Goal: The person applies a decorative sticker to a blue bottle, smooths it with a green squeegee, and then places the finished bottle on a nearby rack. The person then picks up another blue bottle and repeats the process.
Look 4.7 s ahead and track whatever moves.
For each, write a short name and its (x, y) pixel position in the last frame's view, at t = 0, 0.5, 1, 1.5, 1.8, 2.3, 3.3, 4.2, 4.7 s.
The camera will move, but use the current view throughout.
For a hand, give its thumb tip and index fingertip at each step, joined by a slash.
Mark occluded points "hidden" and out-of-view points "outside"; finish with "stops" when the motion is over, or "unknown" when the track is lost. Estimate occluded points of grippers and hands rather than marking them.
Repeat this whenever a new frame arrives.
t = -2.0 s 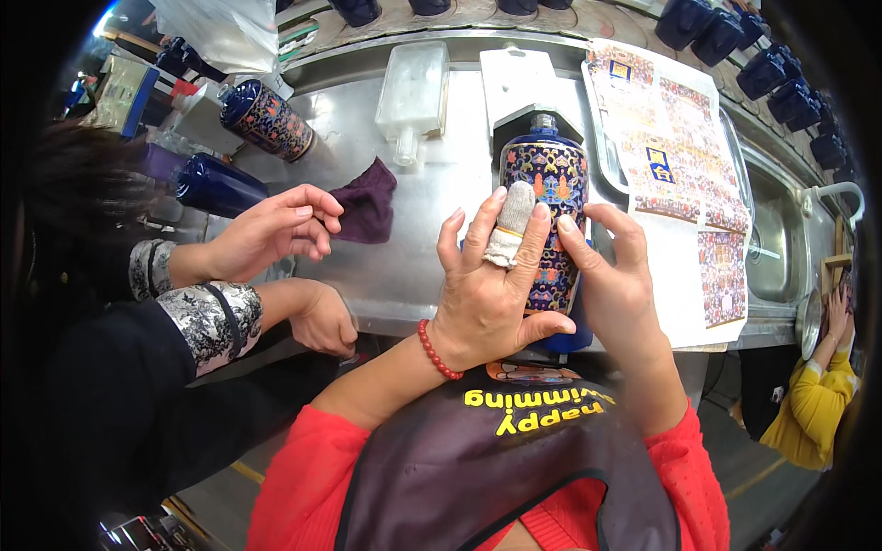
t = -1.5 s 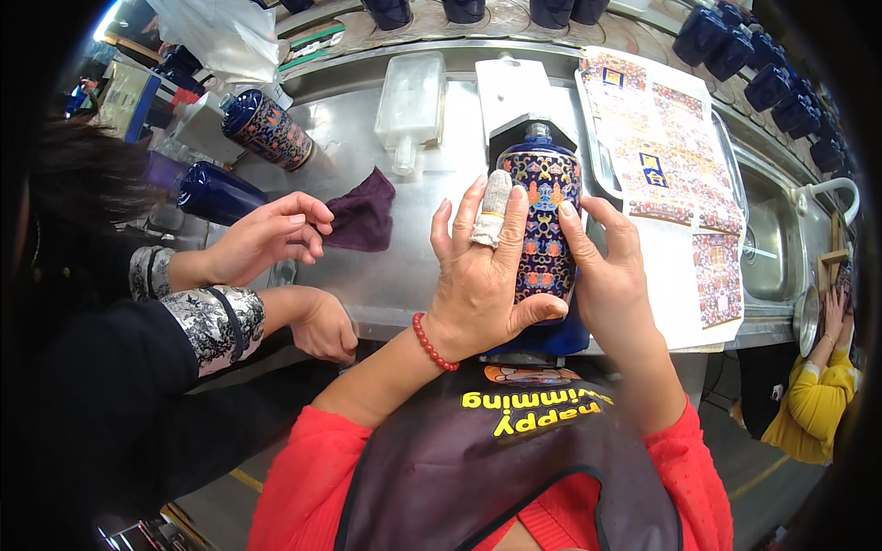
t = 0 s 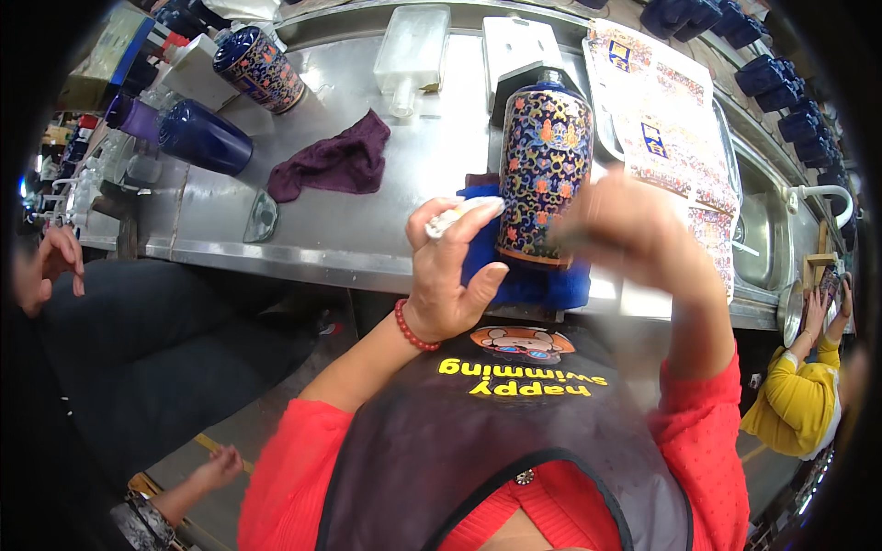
green squeegee: (558, 237) (541, 243) (563, 278) (570, 259) (544, 298) (563, 300) (567, 248) (619, 166) (576, 217)
left hand: (507, 266)/(489, 206) (532, 306)/(505, 210) (542, 290)/(524, 203) (540, 270)/(518, 173) (537, 270)/(496, 172) (508, 272)/(527, 241) (541, 267)/(521, 193) (550, 236)/(546, 136) (535, 267)/(537, 186)
right hand: (561, 237)/(548, 224) (568, 252)/(559, 245) (586, 284)/(576, 263) (586, 277)/(581, 260) (572, 307)/(570, 294) (584, 312)/(582, 295) (561, 229)/(564, 205) (602, 177)/(612, 158) (583, 232)/(593, 211)

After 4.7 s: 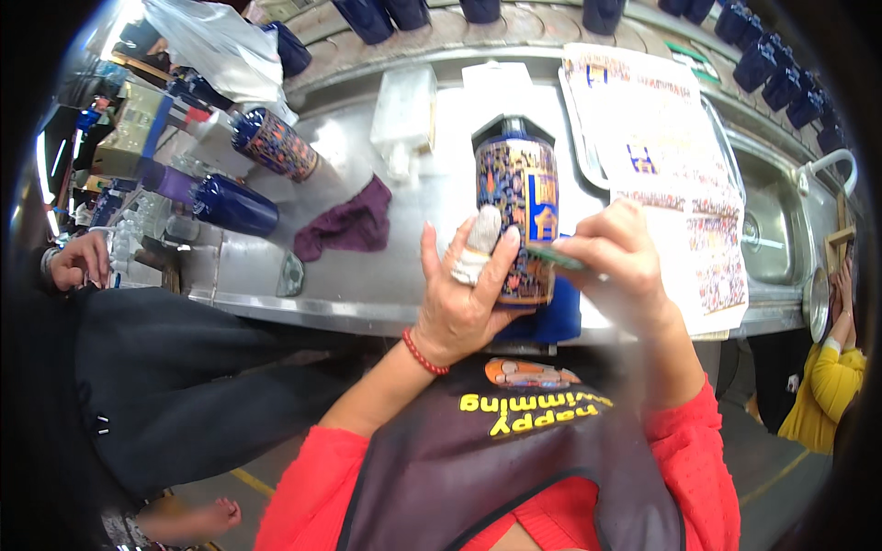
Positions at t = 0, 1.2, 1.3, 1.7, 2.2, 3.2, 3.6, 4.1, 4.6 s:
green squeegee: (554, 256) (596, 173) (588, 168) (584, 154) hidden hidden hidden hidden hidden
left hand: (529, 306)/(513, 233) (528, 312)/(486, 220) (535, 319)/(510, 224) (515, 322)/(483, 203) (532, 248)/(506, 150) (551, 236)/(530, 147) (563, 256)/(541, 150) (526, 257)/(492, 155) (549, 242)/(517, 144)
right hand: (565, 268)/(567, 248) (593, 141)/(590, 149) (586, 137)/(583, 146) (597, 180)/(579, 134) (577, 198)/(541, 154) (586, 202)/(555, 154) (580, 220)/(580, 172) (542, 307)/(566, 253) (529, 307)/(537, 258)

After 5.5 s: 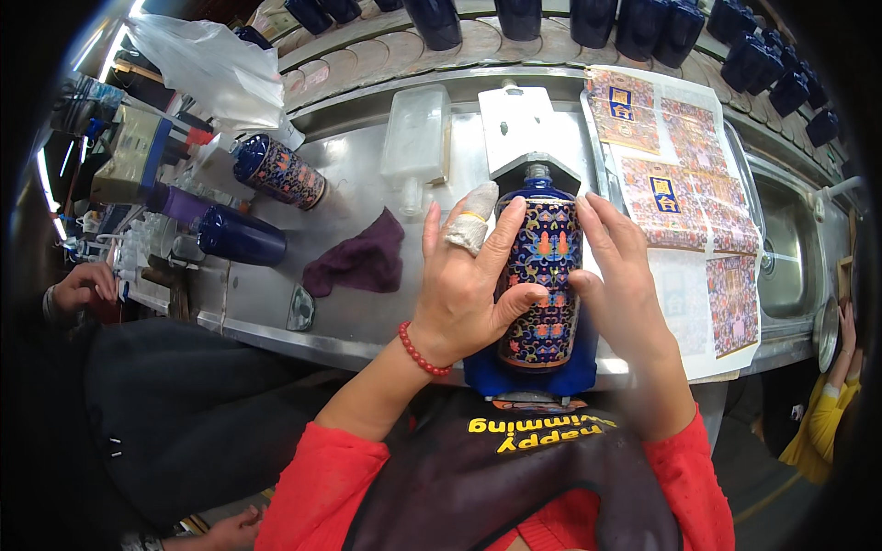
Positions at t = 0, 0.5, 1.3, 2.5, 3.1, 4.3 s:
left hand: (548, 302)/(519, 206) (560, 293)/(536, 199) (567, 295)/(543, 201) (567, 307)/(512, 188) (573, 300)/(526, 186) (544, 375)/(514, 270)
right hand: (565, 272)/(579, 206) (563, 258)/(572, 198) (568, 253)/(572, 202) (583, 262)/(576, 208) (568, 259)/(574, 208) (601, 248)/(599, 203)

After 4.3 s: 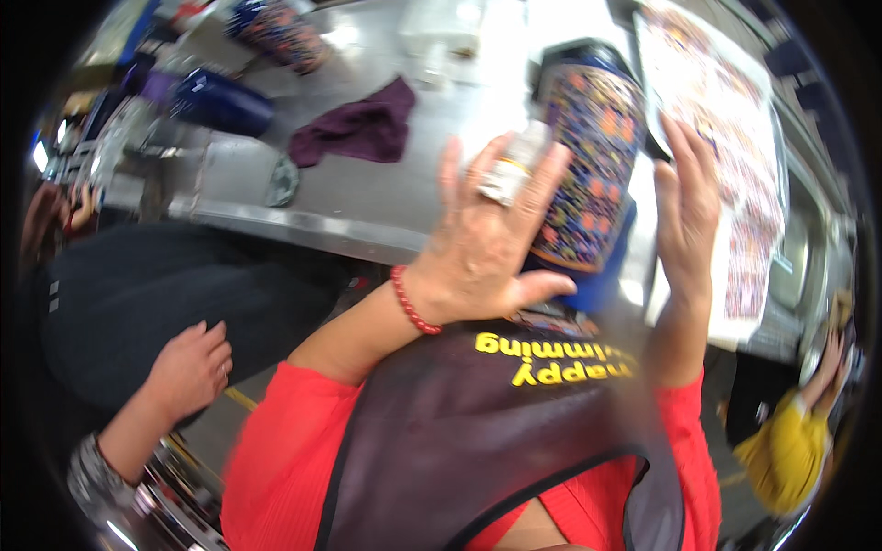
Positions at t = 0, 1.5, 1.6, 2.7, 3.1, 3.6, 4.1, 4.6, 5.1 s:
left hand: (565, 287)/(563, 152) (550, 271)/(568, 227) (551, 271)/(570, 227) (548, 289)/(567, 232) (545, 296)/(568, 244) (544, 293)/(567, 255) (536, 300)/(559, 259) (538, 297)/(562, 253) (537, 289)/(547, 240)
right hand: (653, 162)/(659, 115) (588, 265)/(583, 237) (588, 265)/(583, 238) (575, 289)/(585, 245) (577, 287)/(586, 247) (574, 290)/(582, 254) (574, 296)/(578, 263) (578, 294)/(585, 259) (608, 287)/(621, 251)

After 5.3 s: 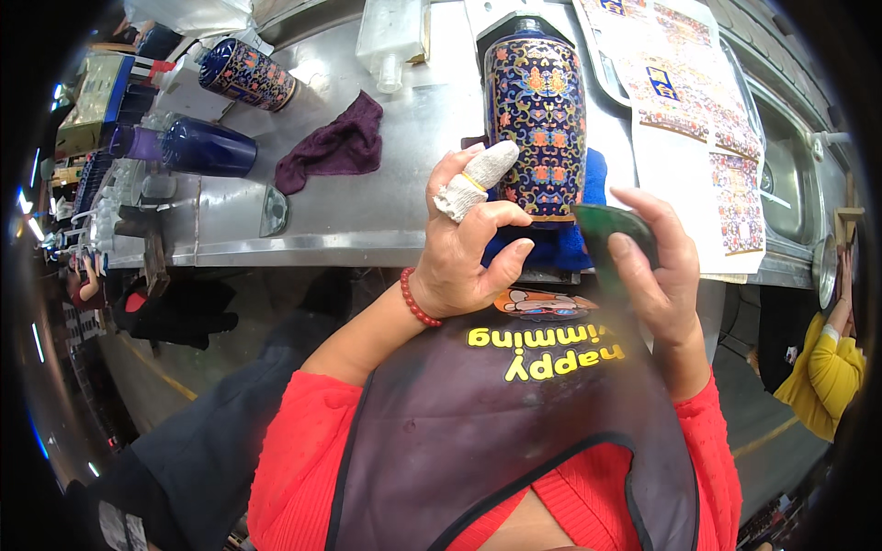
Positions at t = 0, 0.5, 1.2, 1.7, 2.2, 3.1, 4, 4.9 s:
green squeegee: (612, 240) (595, 245) (594, 247) hidden hidden hidden hidden (619, 87)
left hand: (524, 242)/(520, 210) (532, 242)/(529, 212) (538, 248)/(541, 216) (537, 207)/(497, 136) (546, 213)/(496, 127) (563, 248)/(516, 126) (576, 233)/(535, 107) (539, 160)/(526, 84)
right hand: (616, 235)/(611, 187) (603, 239)/(593, 204) (604, 241)/(592, 208) (597, 250)/(560, 207) (588, 251)/(555, 212) (599, 204)/(572, 140) (600, 177)/(568, 115) (621, 100)/(613, 62)

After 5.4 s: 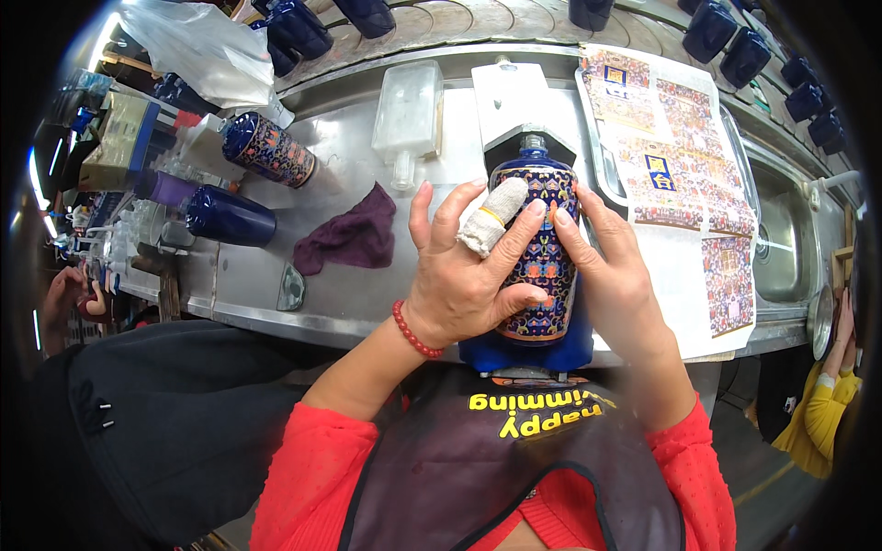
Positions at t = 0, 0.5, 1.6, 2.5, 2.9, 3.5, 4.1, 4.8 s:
left hand: (550, 298)/(534, 209) (552, 310)/(529, 216) (556, 317)/(530, 218) (553, 315)/(525, 213) (557, 323)/(528, 211) (559, 339)/(531, 230) (555, 355)/(524, 247) (549, 361)/(525, 262)
right hand: (580, 259)/(555, 212) (579, 263)/(552, 221) (582, 263)/(553, 221) (584, 258)/(552, 218) (584, 266)/(556, 220) (573, 283)/(550, 242) (577, 298)/(553, 254) (578, 312)/(550, 267)

